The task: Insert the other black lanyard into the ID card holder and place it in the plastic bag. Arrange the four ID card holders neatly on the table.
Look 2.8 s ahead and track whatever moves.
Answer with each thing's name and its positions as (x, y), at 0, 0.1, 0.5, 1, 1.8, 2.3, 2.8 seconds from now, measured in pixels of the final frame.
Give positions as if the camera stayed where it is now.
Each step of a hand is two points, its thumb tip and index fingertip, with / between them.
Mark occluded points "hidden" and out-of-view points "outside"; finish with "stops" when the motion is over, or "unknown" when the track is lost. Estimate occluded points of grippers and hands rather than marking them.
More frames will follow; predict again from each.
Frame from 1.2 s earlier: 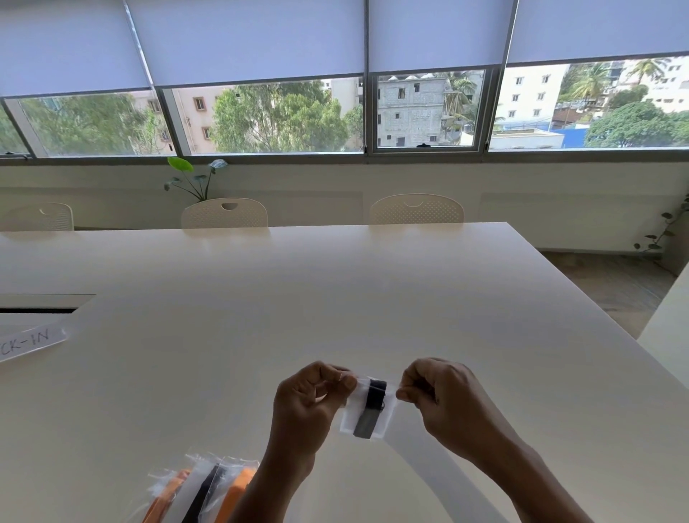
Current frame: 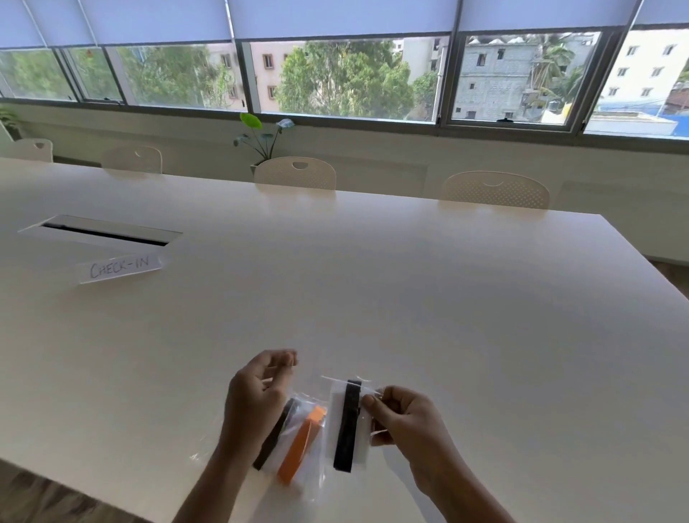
bagged ID card holder with black lanyard: (348, 425) (333, 437) (324, 449) (307, 448) (270, 447) (200, 387) (125, 312)
bunch of bagged ID card holders with orange and black lanyards: (286, 437) (286, 437) (270, 431) (263, 435) (230, 428) (148, 381) (53, 312)
left hand: (288, 360)/(296, 357) (265, 380)/(257, 370) (267, 412)/(233, 381) (268, 432)/(241, 367) (231, 443)/(198, 374) (144, 390)/(108, 347) (61, 320)/(25, 303)
right hand: (366, 402)/(365, 414) (352, 416)/(350, 424) (319, 456)/(340, 424) (289, 471)/(315, 420) (255, 483)/(271, 428) (176, 405)/(203, 363) (118, 317)/(130, 301)

